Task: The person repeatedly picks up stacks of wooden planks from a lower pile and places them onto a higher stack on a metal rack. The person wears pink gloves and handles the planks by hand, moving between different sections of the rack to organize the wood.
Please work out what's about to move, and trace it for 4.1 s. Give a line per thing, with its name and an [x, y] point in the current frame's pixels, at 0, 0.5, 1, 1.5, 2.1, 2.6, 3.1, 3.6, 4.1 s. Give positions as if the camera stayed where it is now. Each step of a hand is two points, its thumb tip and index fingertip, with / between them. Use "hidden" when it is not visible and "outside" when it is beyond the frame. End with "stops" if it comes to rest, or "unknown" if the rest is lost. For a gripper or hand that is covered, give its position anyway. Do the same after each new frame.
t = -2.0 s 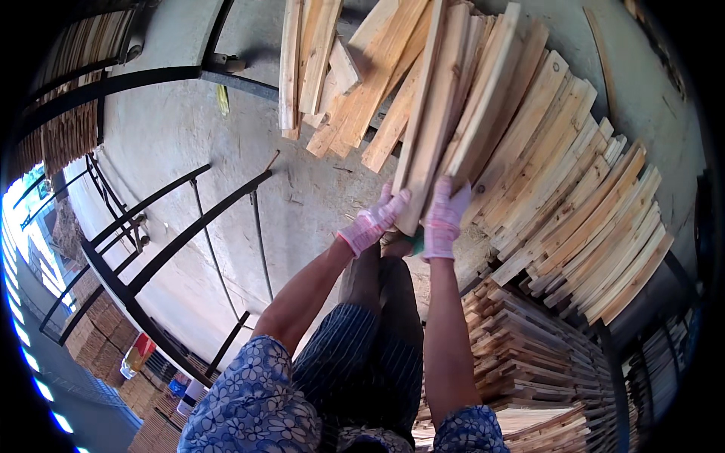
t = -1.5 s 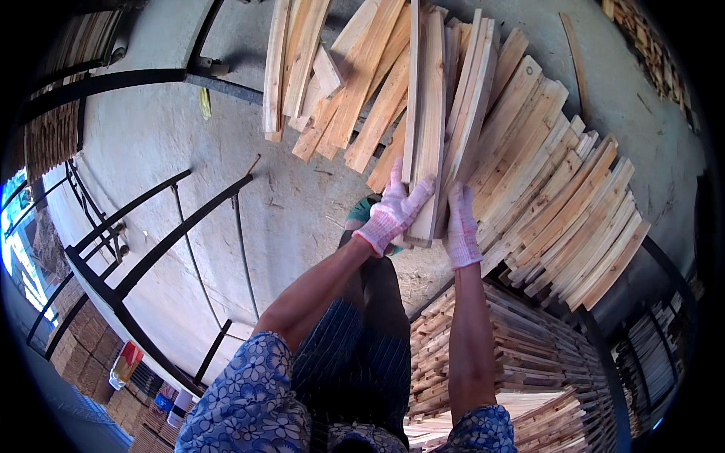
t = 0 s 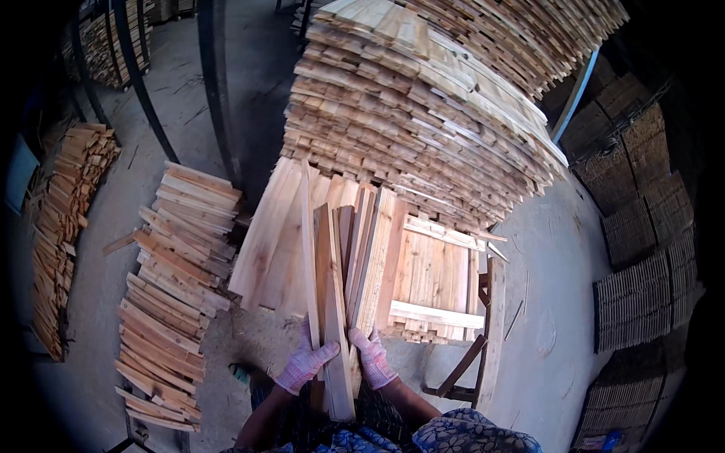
small bundle of wooden planks: [343, 289] [424, 272] [417, 287] hidden hidden hidden hidden hidden hidden
pair of narrow wooden slats: hidden hidden [394, 284] [300, 253] [300, 250] [396, 283] [377, 279] [312, 260] [304, 260]
pale rough wooden plank: hidden hidden [446, 281] [393, 265] [389, 266] [472, 282] [428, 284] [409, 271] [400, 270]
left hand: [336, 346]/[311, 316] [443, 308]/[409, 294] [416, 307]/[403, 303] [318, 309]/[303, 285] [323, 270]/[312, 250] [422, 290]/[404, 269] [416, 283]/[396, 256] [340, 266]/[326, 248] [330, 271]/[316, 247]
right hand: [353, 332]/[358, 315] [429, 300]/[443, 287] [448, 308]/[457, 297] [391, 287]/[398, 280] [381, 265]/[403, 254] [464, 280]/[478, 270] [419, 286]/[437, 270] [404, 262]/[414, 252] [427, 270]/[435, 262]

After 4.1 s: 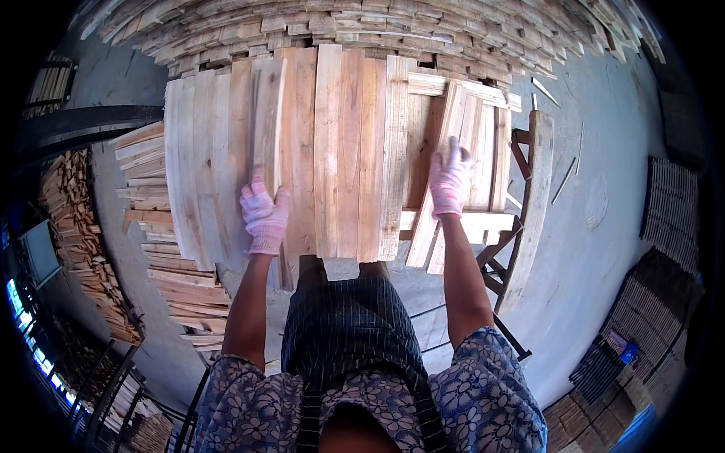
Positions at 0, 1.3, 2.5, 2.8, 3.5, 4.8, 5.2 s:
pair of narrow wooden slats: [270, 164] [241, 194] [259, 193] [263, 186] [271, 292] [293, 288] [321, 257]
pair of light tan wooden slats: [444, 176] [302, 99] [304, 86] [272, 65] [242, 61] [266, 91] [266, 91]
left hand: [283, 190]/[254, 167] [242, 200]/[216, 206] [353, 251]/[354, 242] [275, 216]/[239, 209] [267, 292]/[271, 287] [306, 291]/[308, 279] [332, 256]/[336, 242]
right hand: [436, 155]/[450, 140] [336, 123]/[333, 94] [345, 110]/[327, 84] [320, 91]/[297, 65] [279, 68]/[256, 56] [359, 159]/[361, 131] [373, 188]/[364, 158]

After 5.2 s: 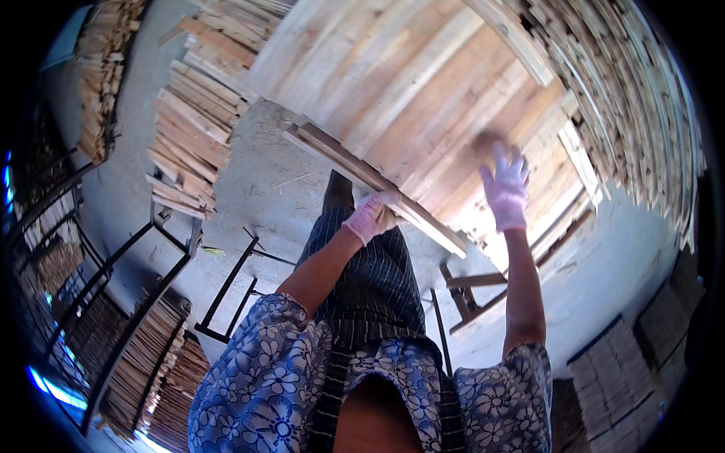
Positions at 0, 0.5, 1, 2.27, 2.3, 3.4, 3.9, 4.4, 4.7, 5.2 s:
pair of narrow wooden slats: [376, 187] [378, 97] [394, 91] hidden hidden hidden [388, 127] stops
large bundle of wooden planks: hidden [198, 115] [198, 115] [204, 128] [204, 127] [194, 144] [170, 130] [221, 127] [399, 135] [422, 59]
left hand: [397, 195]/[402, 185] [358, 152]/[352, 133] [271, 228]/[265, 214] [194, 151]/[202, 152] [192, 153]/[200, 152] [188, 165]/[207, 158] [167, 177]/[184, 167] [178, 136]/[212, 120] [413, 55]/[383, 29] [418, 93]/[392, 16]
right hand: [484, 169]/[497, 142] [408, 151]/[402, 121] [410, 145]/[404, 120] [244, 116]/[253, 123] [246, 119]/[256, 126] [212, 130]/[223, 125] [188, 136]/[207, 132] [266, 194]/[282, 163] [469, 151]/[475, 131] [475, 194]/[493, 191]

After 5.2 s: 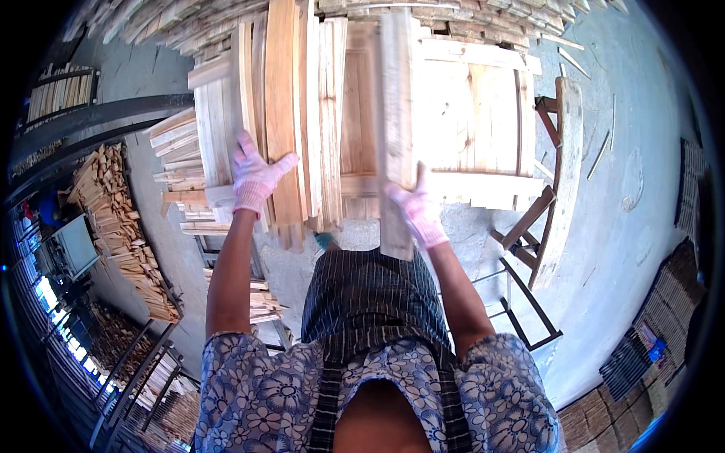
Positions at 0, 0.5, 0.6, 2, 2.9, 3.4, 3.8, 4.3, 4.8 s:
large bundle of wooden planks: [289, 125] [288, 121] [288, 121] [285, 120] [277, 133] [274, 131] [268, 126] [262, 127] [268, 128]
right hand: [386, 184]/[417, 162] [445, 136]/[481, 111] [445, 133]/[478, 112] [463, 151]/[485, 125] [311, 135]/[343, 99] [403, 159]/[430, 119] [496, 135]/[518, 114] [512, 150]/[531, 124] [508, 136]/[521, 120]

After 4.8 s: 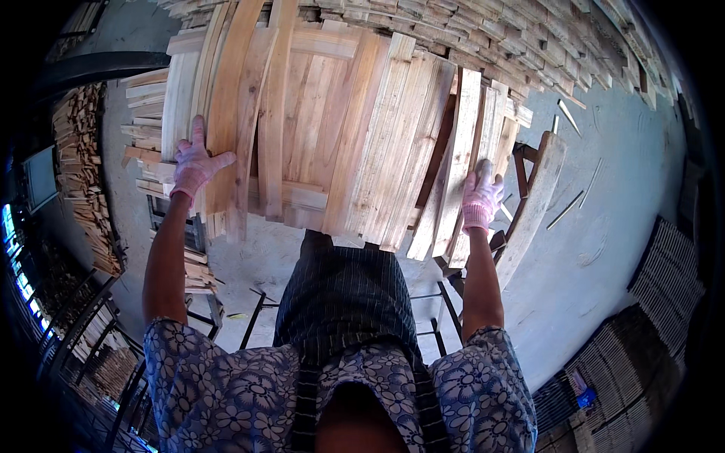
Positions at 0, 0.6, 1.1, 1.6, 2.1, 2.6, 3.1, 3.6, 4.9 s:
large bundle of wooden planks: [232, 113] [232, 118] [213, 121] [223, 115] [243, 101] [233, 116] [232, 105] [221, 101] [237, 121]
reddish wooden planks: hidden hidden hidden hidden hidden [291, 125] [259, 125] [483, 198] [498, 179]
left hand: [228, 160]/[195, 118] [232, 160]/[198, 120] [212, 152]/[183, 116] [223, 147]/[194, 113] [243, 154]/[216, 118] [220, 148]/[199, 115] [222, 156]/[194, 116] [227, 159]/[193, 123] [242, 155]/[208, 128]
right hand: [473, 176]/[492, 164] [442, 162]/[457, 147] [495, 169]/[506, 167] [369, 134]/[392, 112] [283, 102]/[300, 66] [275, 124]/[309, 95] [238, 126]/[259, 115] [482, 198]/[490, 187] [240, 136]/[279, 114]

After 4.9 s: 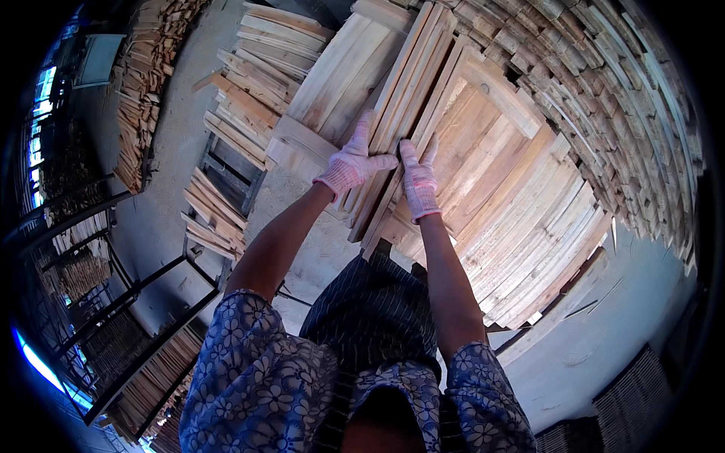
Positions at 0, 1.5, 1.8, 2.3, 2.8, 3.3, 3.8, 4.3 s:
pair of tan wooden slats: hidden [392, 100] [380, 97] [383, 105] [424, 120] [427, 305] [457, 295] [443, 282]
pair of knotted wooden slats: hidden [423, 127] [425, 132] [517, 228] [514, 226] [566, 311] [556, 301] [574, 300]
left hand: [398, 163]/[364, 111] [386, 142]/[376, 101] [375, 143]/[363, 108] [395, 120]/[364, 95] [420, 141]/[398, 117] [430, 316]/[434, 298] [467, 297]/[469, 284] [458, 284]/[460, 274]
right hand: [402, 143]/[437, 140] [563, 269]/[577, 262] [428, 150]/[471, 134] [496, 244]/[532, 224] [494, 261]/[517, 249] [573, 306]/[580, 300] [573, 284]/[576, 274] [562, 313]/[579, 297]

